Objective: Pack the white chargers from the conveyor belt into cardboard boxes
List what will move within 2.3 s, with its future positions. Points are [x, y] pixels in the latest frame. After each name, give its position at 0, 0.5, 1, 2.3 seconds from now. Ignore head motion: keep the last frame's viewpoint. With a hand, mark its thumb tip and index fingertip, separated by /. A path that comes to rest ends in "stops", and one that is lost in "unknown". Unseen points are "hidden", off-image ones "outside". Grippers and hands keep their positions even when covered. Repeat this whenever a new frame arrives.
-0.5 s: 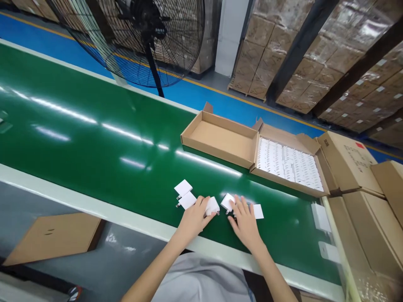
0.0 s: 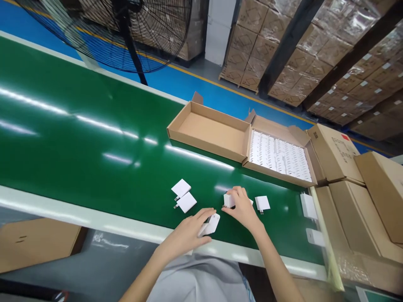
white charger: [205, 229] [223, 238] [241, 240] [196, 211]
white charger: [213, 222] [230, 231] [253, 231] [184, 199]
white charger: [229, 200] [232, 221] [258, 223] [182, 192]
white charger: [249, 203] [249, 203] hidden [196, 190]
white charger: [263, 203] [263, 203] [263, 203] [204, 187]
left hand: [207, 232]/[217, 212] [223, 236]/[229, 211] [239, 244]/[251, 214] [198, 213]/[190, 185]
right hand: [226, 207]/[225, 197] [231, 224]/[236, 215] [265, 218]/[256, 206] [194, 215]/[190, 178]

